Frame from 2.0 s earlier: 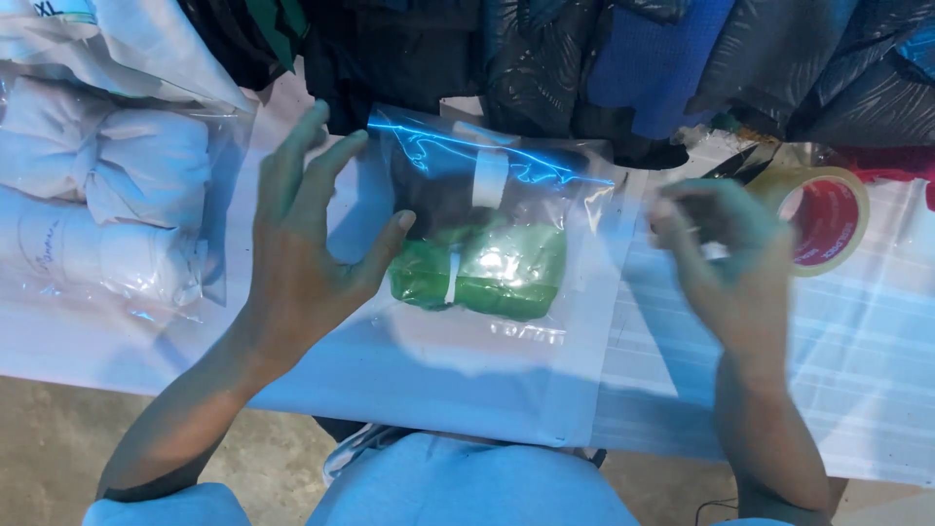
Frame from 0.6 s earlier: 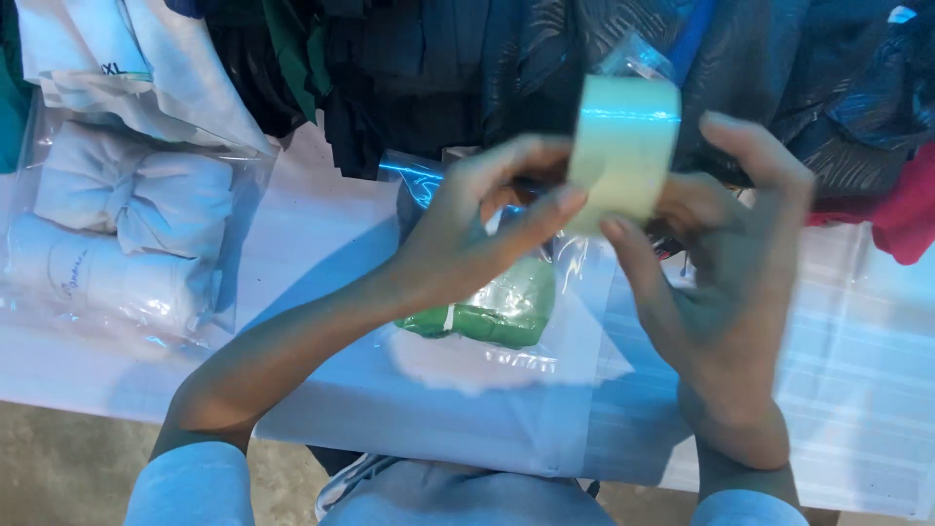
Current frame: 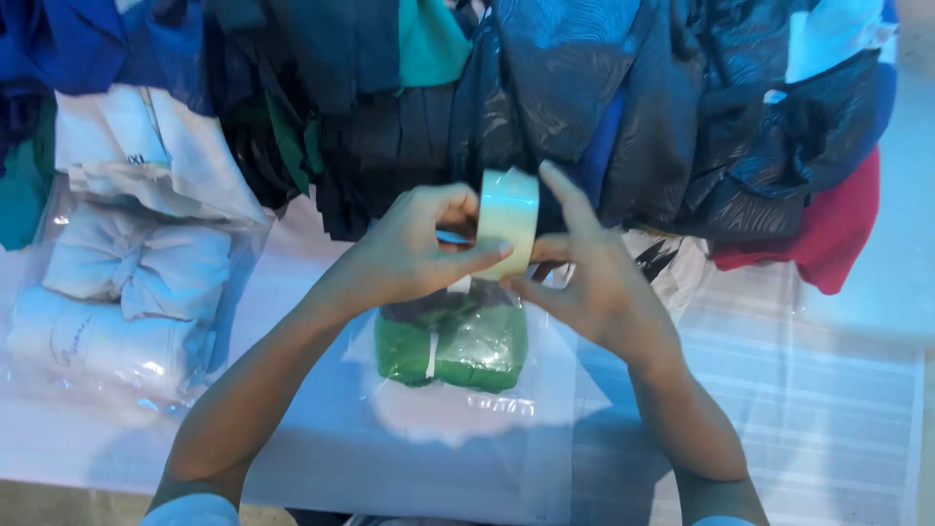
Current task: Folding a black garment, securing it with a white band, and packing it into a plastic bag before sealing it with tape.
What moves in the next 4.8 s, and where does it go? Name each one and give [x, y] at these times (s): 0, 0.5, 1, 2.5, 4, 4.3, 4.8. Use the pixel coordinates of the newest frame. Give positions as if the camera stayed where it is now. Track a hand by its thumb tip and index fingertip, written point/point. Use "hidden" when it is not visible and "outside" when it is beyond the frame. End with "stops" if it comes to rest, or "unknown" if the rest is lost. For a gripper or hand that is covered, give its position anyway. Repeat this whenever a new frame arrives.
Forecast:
roll of clear packing tape: [507, 224] [504, 241] [505, 240] [505, 243] [511, 245] [507, 253] [508, 258]
clear plastic bag with black and green garments: [453, 324] [453, 324] [453, 324] [437, 349] stops
left hand: [509, 252]/[501, 236] [505, 284]/[477, 273] [501, 256]/[483, 216] [500, 273]/[505, 189] [536, 284]/[551, 219] [537, 257]/[546, 193] [537, 229]/[550, 190]
right hand: [507, 284]/[509, 237] [524, 251]/[534, 182] [527, 203]/[514, 191] [523, 202]/[519, 199] [567, 150]/[572, 153] [528, 226]/[528, 212] [572, 243]/[584, 200]

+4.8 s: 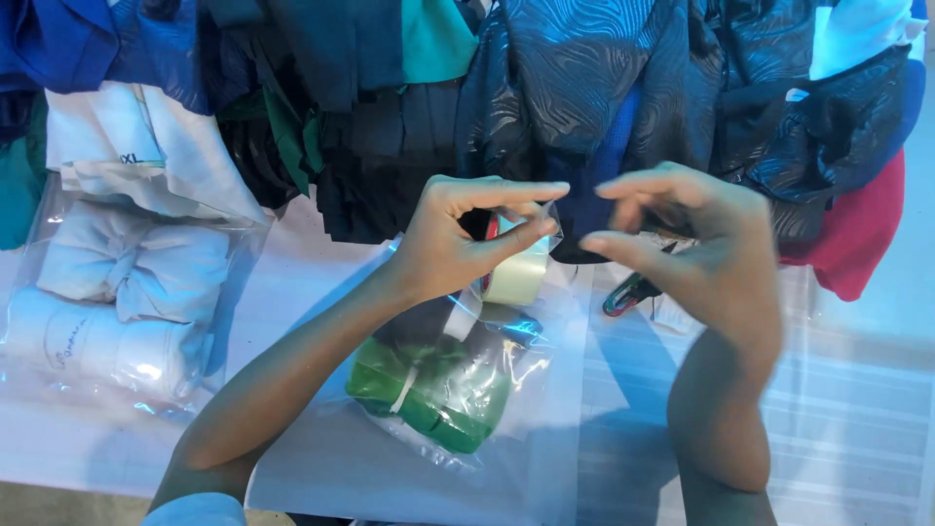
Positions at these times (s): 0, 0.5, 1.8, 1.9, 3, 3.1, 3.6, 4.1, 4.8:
black thread snips: [631, 292] [635, 282] [624, 252] [620, 255] [582, 252] [576, 255] [577, 254] [581, 247] [579, 246]
left hand: [548, 229]/[564, 187] [531, 215]/[548, 222] [545, 216]/[573, 201] [548, 216]/[575, 204] [554, 220]/[576, 199] [556, 219]/[575, 201] [555, 222]/[574, 201] [572, 220]/[579, 183] [571, 218]/[581, 180]
right hand: [586, 244]/[600, 198] [615, 280]/[653, 266] [611, 282]/[599, 241] [610, 285]/[594, 240] [553, 273]/[546, 217] [551, 274]/[545, 229] [549, 273]/[546, 224] [552, 269]/[544, 224] [551, 265]/[543, 227]

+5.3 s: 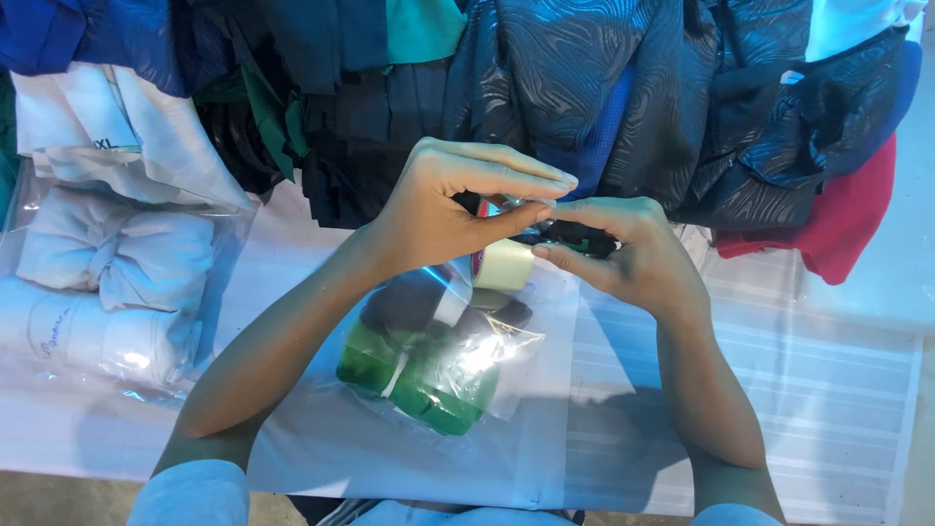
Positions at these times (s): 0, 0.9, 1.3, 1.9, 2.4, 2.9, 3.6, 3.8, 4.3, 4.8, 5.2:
black thread snips: [570, 238] [572, 240] [573, 238] [564, 238] [549, 242] [565, 231] stops
crumpled scrap of clear tape: hidden hidden hidden [466, 156] [460, 190] [452, 191] [453, 167] [437, 164] [449, 176] [449, 177] [462, 170]
left hand: [569, 213]/[573, 168] [569, 206]/[572, 165] [569, 203]/[575, 162] [490, 143]/[513, 134] [471, 203]/[492, 191] [469, 208]/[486, 210] [470, 175]/[465, 174] [442, 160]/[459, 183] [446, 193]/[457, 148] [465, 174]/[460, 156] [472, 159]/[455, 163]
right hand: [539, 255]/[535, 212] [550, 257]/[541, 215] [547, 258]/[540, 215] [526, 253]/[529, 225] [540, 235]/[530, 218] [547, 230]/[529, 226] [535, 227]/[535, 233] stops

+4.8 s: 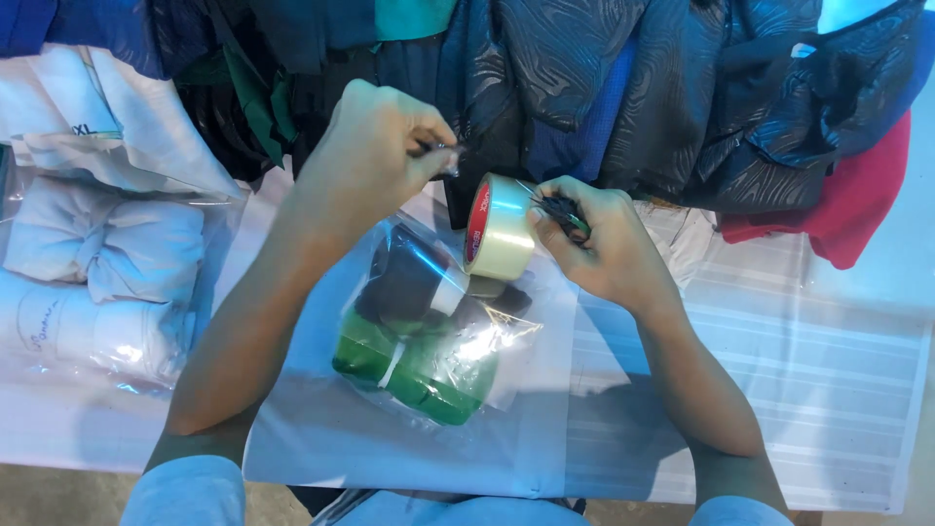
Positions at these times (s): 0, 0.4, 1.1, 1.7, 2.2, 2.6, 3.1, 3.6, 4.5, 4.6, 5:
black thread snips: [560, 213] [560, 215] [563, 214] [590, 196] [597, 195] [592, 198] [622, 211] [571, 203] [638, 181] [628, 190] [573, 220]
left hand: [462, 157]/[456, 139] [469, 142]/[451, 146] [524, 243]/[456, 229] [501, 296]/[523, 192] [528, 209]/[522, 182] [538, 213]/[524, 208] [538, 211]/[518, 206] [540, 213]/[521, 202] [538, 205]/[520, 199] stops
right hand: [535, 215]/[532, 215] [535, 216]/[534, 218] [537, 216]/[533, 215] [562, 175]/[557, 181] [549, 190]/[551, 200] [548, 205]/[556, 176] [604, 224]/[612, 231] [517, 272]/[537, 160] [680, 188]/[605, 186] [635, 195]/[604, 200] [521, 266]/[534, 249]

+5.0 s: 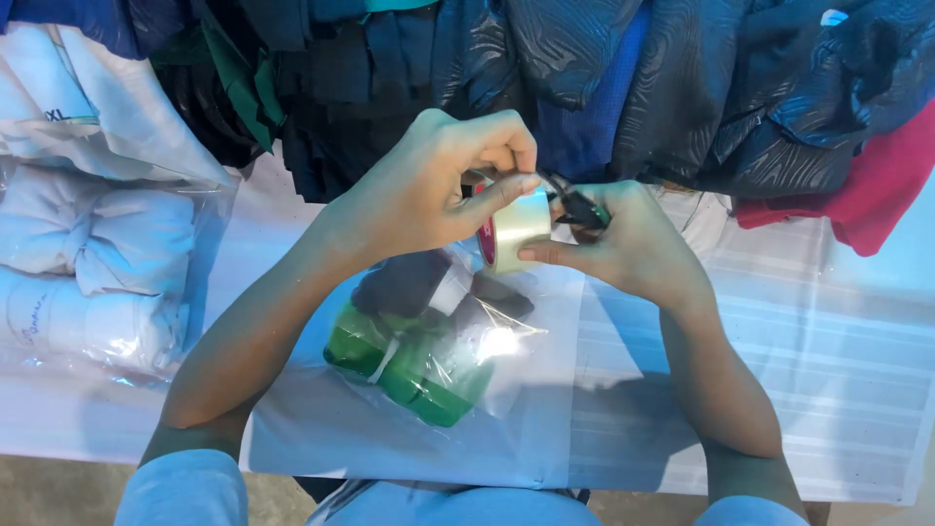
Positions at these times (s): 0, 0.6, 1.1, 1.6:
black thread snips: [579, 206] [566, 230] [619, 204] [592, 218]
left hand: [538, 184]/[519, 181] [532, 178]/[510, 167] [540, 192]/[548, 185] [532, 204]/[551, 195]
right hand: [523, 254]/[538, 237] [513, 272]/[529, 252] [604, 221]/[599, 195] [556, 243]/[564, 189]

